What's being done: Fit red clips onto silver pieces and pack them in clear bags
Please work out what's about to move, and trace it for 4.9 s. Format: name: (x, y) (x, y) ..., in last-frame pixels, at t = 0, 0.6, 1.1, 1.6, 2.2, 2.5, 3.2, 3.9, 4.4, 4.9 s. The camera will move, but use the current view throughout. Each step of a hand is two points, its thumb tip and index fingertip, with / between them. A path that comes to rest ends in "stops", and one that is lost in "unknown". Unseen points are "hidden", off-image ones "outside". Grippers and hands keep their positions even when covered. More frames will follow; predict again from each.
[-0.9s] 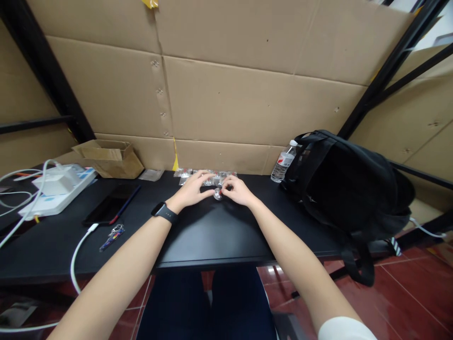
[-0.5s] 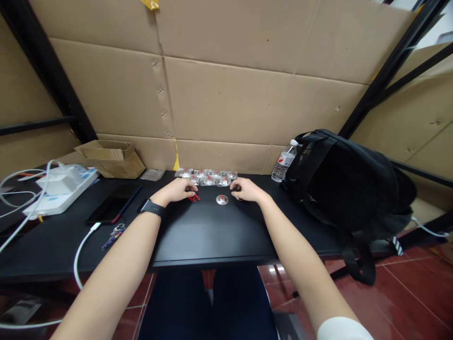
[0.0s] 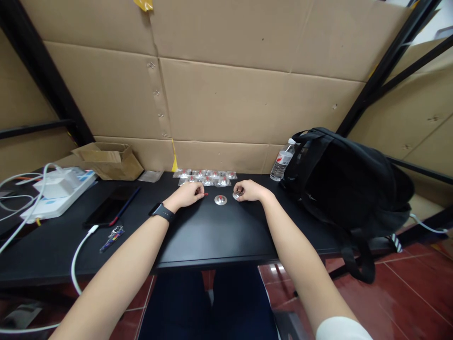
silver disc with red clip: (220, 200) (220, 200) (220, 200) (220, 200) (220, 200) (220, 200) (220, 200) (221, 200) (218, 190) (217, 194)
round silver disc: (237, 195) (230, 188) (221, 185) (222, 183) (217, 185) (217, 186) (216, 191) (213, 195) (214, 190) (215, 194)
small red clip: (205, 195) (211, 186) (213, 186) (214, 184) (214, 185) (215, 186) (218, 191) (210, 194) (210, 189) (211, 194)
left hand: (204, 195)/(202, 196) (213, 188)/(214, 188) (216, 187)/(216, 188) (214, 185)/(215, 185) (214, 184)/(214, 186) (216, 186)/(215, 188) (217, 193)/(219, 192) (209, 196)/(210, 196) (211, 192)/(211, 193) (212, 196)/(213, 197)
right hand: (240, 201)/(235, 195) (228, 196)/(224, 188) (217, 193)/(216, 182) (217, 192)/(217, 179) (217, 187)/(217, 185) (217, 188)/(218, 189) (219, 189)/(220, 191) (223, 200)/(220, 202) (218, 191)/(220, 190) (218, 197)/(213, 190)

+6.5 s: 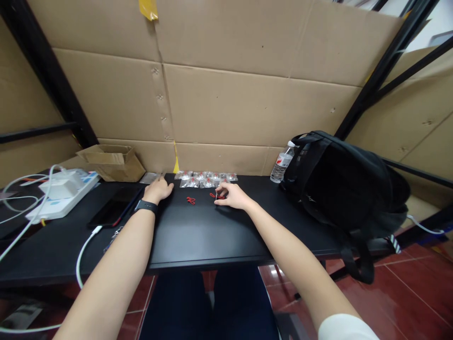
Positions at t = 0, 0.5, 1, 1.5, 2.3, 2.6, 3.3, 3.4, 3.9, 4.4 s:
silver disc with red clip: (219, 195) (224, 191) (237, 181) (234, 197) (229, 197) (226, 198) (219, 196) (220, 194) hidden hidden
round silver disc: (216, 195) (222, 191) (236, 181) (233, 197) hidden hidden hidden hidden hidden hidden
small clear plastic bag: (152, 177) (194, 163) (224, 195) (221, 195) (218, 195) (218, 195) (218, 196) stops
left hand: (173, 184)/(166, 180) (193, 176)/(197, 168) (225, 208)/(226, 204) (217, 214)/(225, 209) (216, 215)/(225, 210) (216, 214)/(225, 211) (213, 215)/(222, 206) (213, 215)/(223, 206) (213, 216)/(225, 208) (211, 216)/(222, 209)
right hand: (215, 204)/(216, 193) (218, 199)/(219, 189) (232, 189)/(231, 179) (233, 208)/(235, 202) (227, 206)/(229, 202) (225, 207)/(226, 203) (223, 198)/(222, 196) (225, 196)/(221, 193) (222, 196)/(224, 191) (220, 193)/(220, 190)

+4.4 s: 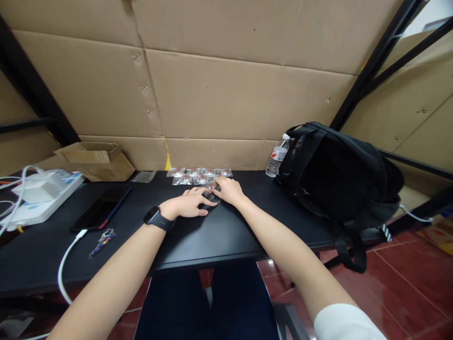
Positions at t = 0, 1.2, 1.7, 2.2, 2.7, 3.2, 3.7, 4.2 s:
small clear plastic bag: (212, 195) (210, 188) (211, 192) (213, 192) (209, 191) (210, 195) (207, 196) (201, 195)
left hand: (206, 214)/(216, 206) (206, 192)/(203, 194) (202, 195)/(208, 186) (210, 197)/(209, 192) (206, 194)/(207, 190) (205, 196)/(207, 190) (205, 196)/(206, 189) (186, 178)/(185, 173)
right hand: (214, 190)/(215, 186) (219, 190)/(221, 191) (220, 192)/(216, 185) (220, 197)/(214, 192) (216, 191)/(212, 186) (217, 194)/(216, 194) (216, 196)/(210, 195) (214, 197)/(208, 196)

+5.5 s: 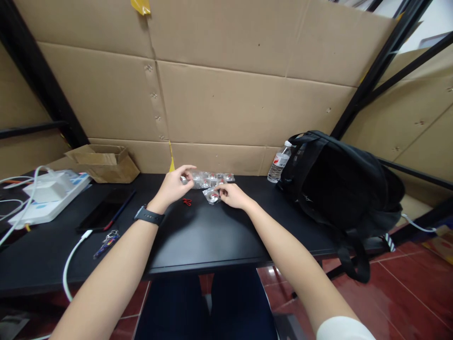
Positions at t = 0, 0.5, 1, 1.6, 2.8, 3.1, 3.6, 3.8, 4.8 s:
small clear plastic bag: (198, 178) (209, 188) (212, 202) (205, 202) stops
round silver disc: hidden hidden (231, 195) (231, 196) (219, 184) (212, 185) (212, 186) (211, 187) (210, 189)
small red clip: (188, 202) hidden hidden (190, 203) (209, 187) (208, 185) (209, 186) (207, 187) hidden
left hand: (191, 181)/(196, 170) (203, 195)/(208, 190) (208, 213)/(214, 204) (190, 201)/(191, 201) (210, 188)/(209, 187) (210, 185)/(210, 186) (211, 186)/(210, 187) (212, 188)/(211, 188) (213, 189)/(214, 189)
right hand: (223, 196)/(213, 192) (223, 195)/(216, 196) (230, 199)/(227, 194) (232, 202)/(228, 195) (216, 192)/(216, 178) (212, 194)/(213, 180) stops

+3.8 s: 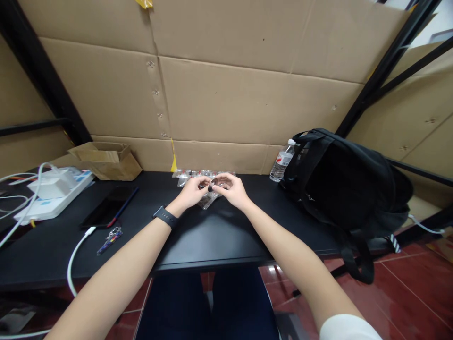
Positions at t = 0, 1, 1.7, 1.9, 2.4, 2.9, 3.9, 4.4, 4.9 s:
right hand: (213, 189)/(215, 180) (215, 189)/(212, 180) (218, 188)/(215, 179) (219, 188)/(215, 179) (217, 185)/(216, 175) (217, 186)/(214, 177) (217, 188)/(215, 183) (216, 188)/(216, 190) (217, 189)/(218, 192)

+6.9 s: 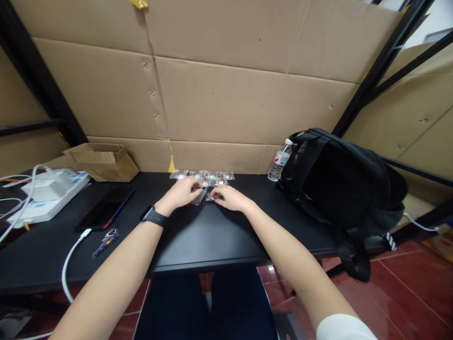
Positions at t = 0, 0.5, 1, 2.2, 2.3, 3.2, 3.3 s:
silver disc with red clip: hidden (214, 197) (215, 186) stops
small clear plastic bag: hidden (214, 197) (215, 186) stops
left hand: (201, 190)/(202, 190) (212, 195)/(213, 188) (212, 188)/(209, 181) (215, 187)/(213, 184) (216, 187)/(213, 184) (213, 190)/(212, 183) (211, 189)/(213, 182)
right hand: (217, 201)/(212, 198) (217, 190)/(213, 191) (220, 181)/(218, 181) (213, 188)/(213, 180) (213, 188)/(213, 180) (216, 191)/(216, 189) (216, 188)/(220, 188)

